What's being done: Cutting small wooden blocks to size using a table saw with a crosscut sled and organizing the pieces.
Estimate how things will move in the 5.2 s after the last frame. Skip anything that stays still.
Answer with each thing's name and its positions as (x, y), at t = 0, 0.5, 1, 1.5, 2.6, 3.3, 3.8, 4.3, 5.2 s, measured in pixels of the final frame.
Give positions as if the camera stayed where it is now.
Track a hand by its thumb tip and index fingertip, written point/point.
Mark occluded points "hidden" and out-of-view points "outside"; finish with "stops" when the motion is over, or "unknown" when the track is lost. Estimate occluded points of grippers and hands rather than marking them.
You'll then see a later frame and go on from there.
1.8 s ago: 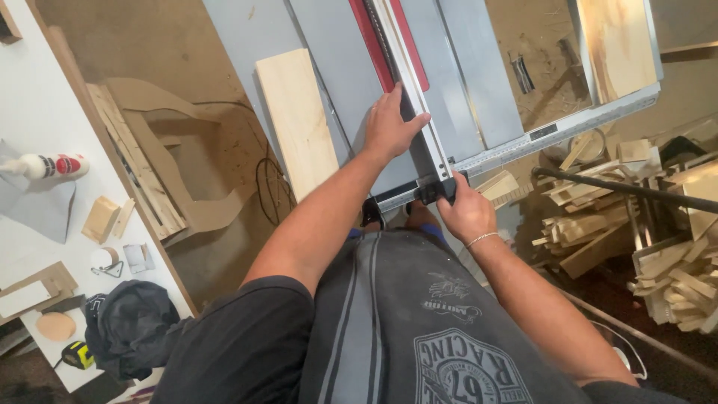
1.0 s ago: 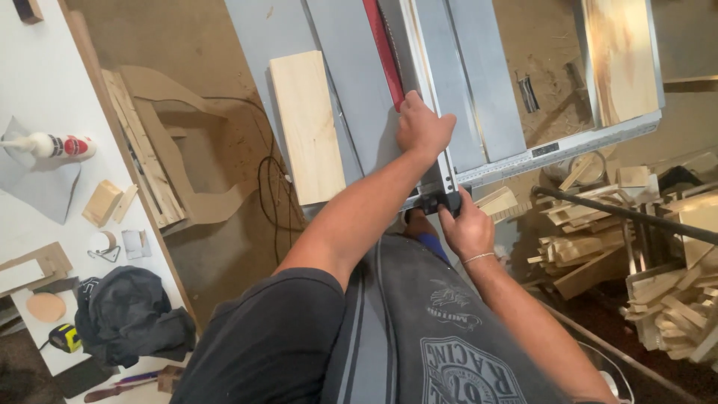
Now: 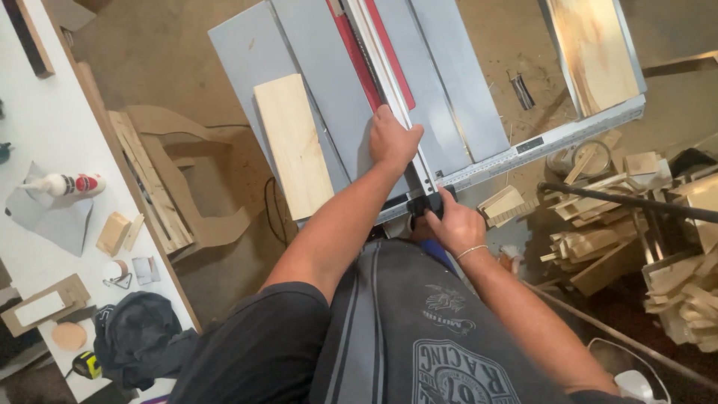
plain pale wooden board: (293, 146) (293, 146) (296, 142) (259, 91) (377, 185) (389, 175) stops
left hand: (415, 131)/(391, 117) (416, 129)/(389, 116) (334, 172)/(285, 141) (292, 121)/(240, 94) (374, 214)/(352, 168) (385, 215)/(370, 160) stops
right hand: (429, 213)/(439, 191) (431, 213)/(440, 191) (434, 221)/(452, 193) (446, 219)/(467, 189) (405, 234)/(404, 231) (417, 233)/(408, 228) (418, 233)/(407, 230) (423, 231)/(422, 231) (426, 201)/(437, 173)

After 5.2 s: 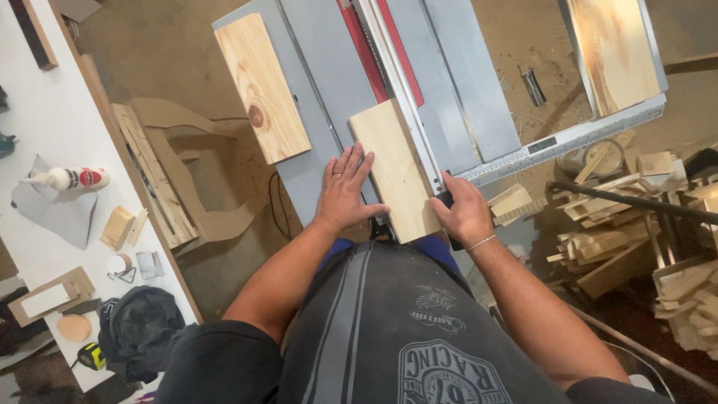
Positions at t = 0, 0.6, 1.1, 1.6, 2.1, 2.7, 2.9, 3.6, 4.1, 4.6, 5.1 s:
plain pale wooden board: (395, 172) (395, 171) (386, 164) (316, 171) (311, 195) (375, 239) (377, 241) (363, 183) (366, 185) (381, 188) (399, 175)
left hand: (392, 213)/(373, 155) (393, 210)/(372, 155) (402, 230)/(400, 230) (241, 224)/(243, 208) (238, 220)/(206, 207) (345, 262)/(346, 238) (349, 257)/(346, 238) (321, 235)/(317, 232) (364, 230)/(349, 218) (380, 223)/(364, 166) (401, 213)/(382, 156)
right hand: (431, 201)/(443, 173) (433, 201)/(443, 172) (391, 221)/(401, 184) (385, 174)/(406, 130) (393, 195)/(393, 180) (392, 257)/(400, 244) (395, 259)/(399, 246) (380, 180)/(383, 158) (389, 241)/(391, 233) (420, 255)/(420, 252) (431, 207)/(446, 177)

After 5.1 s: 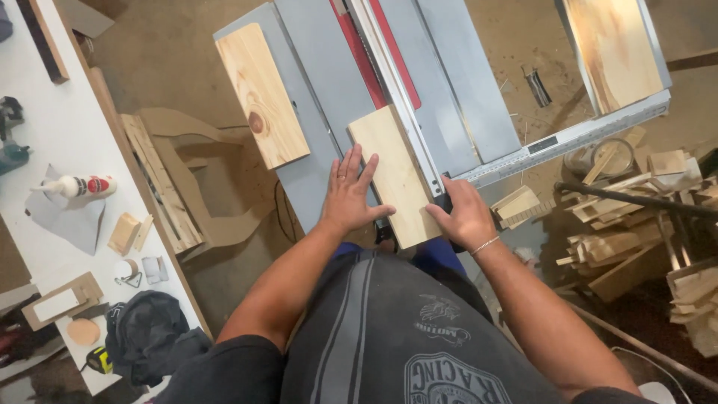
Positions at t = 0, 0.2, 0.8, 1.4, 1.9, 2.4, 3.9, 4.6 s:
plain pale wooden board: (395, 176) (394, 176) (394, 176) (394, 176) (381, 181) (362, 177) (362, 177) (377, 191)
aluminium rip fence with black handle: (396, 88) (399, 89) (398, 88) (394, 87) (389, 80) (386, 72) (388, 95) (393, 66)
left hand: (397, 214)/(378, 157) (398, 212)/(378, 157) (398, 212)/(377, 155) (400, 207)/(378, 156) (381, 208)/(362, 159) (416, 193)/(418, 141) (424, 179)/(424, 133) (346, 210)/(341, 204)
right hand: (428, 208)/(443, 177) (427, 208)/(442, 176) (428, 207)/(441, 175) (427, 207)/(441, 175) (413, 268)/(407, 255) (443, 240)/(462, 225) (427, 224)/(423, 233) (420, 245)/(418, 243)

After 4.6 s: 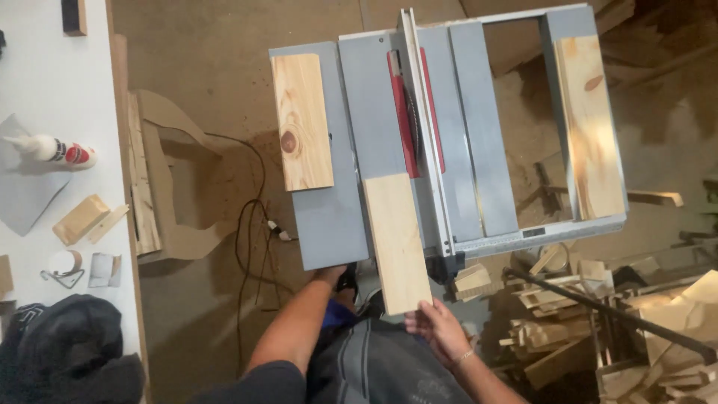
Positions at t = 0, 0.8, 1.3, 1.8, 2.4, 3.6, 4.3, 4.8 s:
plain pale wooden board: (398, 244) (420, 269) (419, 269) (417, 260) (419, 257) (428, 268) (427, 252) (419, 238)
left hand: (341, 252)/(333, 245) (367, 257)/(359, 251) (374, 266)/(368, 261) (364, 250)/(356, 248) (386, 254)/(377, 259) (407, 292)/(416, 232) (412, 278)/(419, 218) (405, 264)/(412, 205)
right hand: (421, 304)/(415, 302) (438, 322)/(431, 320) (435, 323)/(429, 318) (433, 313)/(426, 313) (435, 310)/(428, 311) (409, 339)/(416, 329) (395, 341)/(408, 311) (389, 319)/(407, 295)

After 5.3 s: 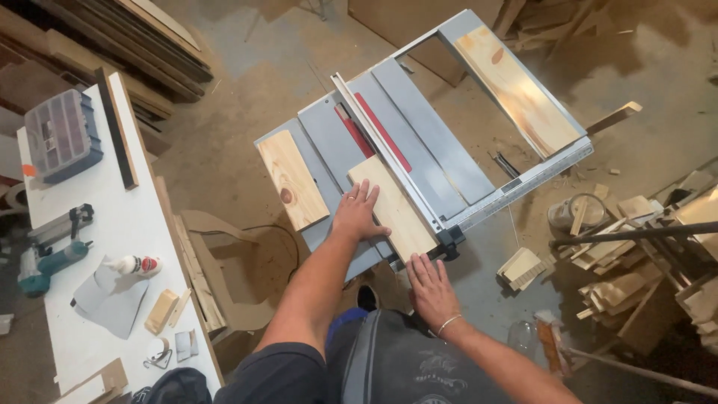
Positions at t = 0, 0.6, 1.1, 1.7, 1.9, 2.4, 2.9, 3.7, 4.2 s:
plain pale wooden board: (393, 209) (386, 192) (378, 186) (373, 176) (370, 173) (367, 170) (366, 169) (360, 159) (352, 152)
left hand: (391, 231)/(377, 185) (383, 217)/(369, 172) (378, 208)/(363, 165) (370, 202)/(364, 175) (372, 202)/(367, 180) (381, 222)/(370, 181) (381, 227)/(369, 180) (375, 218)/(364, 175) (368, 208)/(356, 167)
right hand: (411, 289)/(407, 261) (398, 277)/(399, 246) (391, 269)/(393, 238) (384, 261)/(385, 228) (380, 258)/(383, 225) (376, 259)/(383, 222) (375, 257)/(382, 221) (370, 248)/(375, 211) (361, 239)/(368, 203)

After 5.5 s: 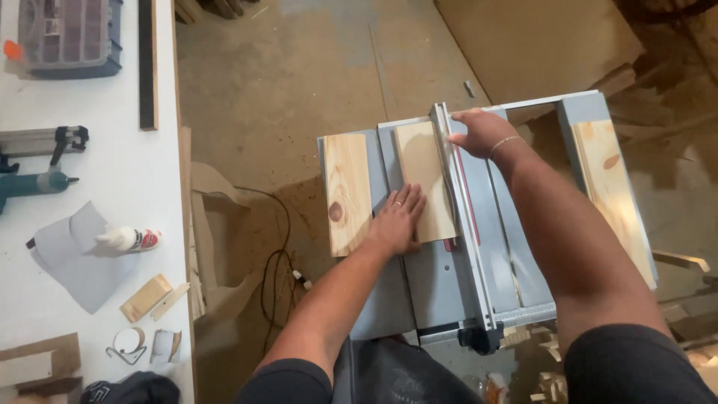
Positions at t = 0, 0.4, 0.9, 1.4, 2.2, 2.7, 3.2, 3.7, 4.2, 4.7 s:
plain pale wooden board: (425, 182) (420, 159) (417, 157) (415, 145) (411, 133) (404, 121) (406, 131) (397, 222) (366, 221) (363, 228)
pine board with a dark round knot: (349, 193) (349, 193) (349, 193) (349, 193) (349, 193) (349, 193) (349, 193) (349, 195) (313, 187) (315, 201)
thin wooden offcut strip: hidden (448, 170) (451, 179) (461, 204) (459, 210) (455, 203) (507, 254) stops
left hand: (418, 246)/(425, 197) (411, 226)/(420, 177) (408, 222)/(418, 174) (408, 211)/(414, 160) (406, 197)/(410, 148) (404, 185)/(403, 135) (397, 195)/(400, 150) (381, 251)/(360, 214) (297, 226)/(294, 230) (286, 262)/(296, 257)
right hand: (449, 136)/(454, 117) (425, 124)/(428, 105) (436, 115)/(443, 116) (529, 182)/(530, 180) (470, 265)/(481, 264) (466, 266)/(473, 270) (524, 301)/(528, 301) (387, 283)/(407, 259) (354, 275)/(378, 241) (342, 287)/(350, 257)

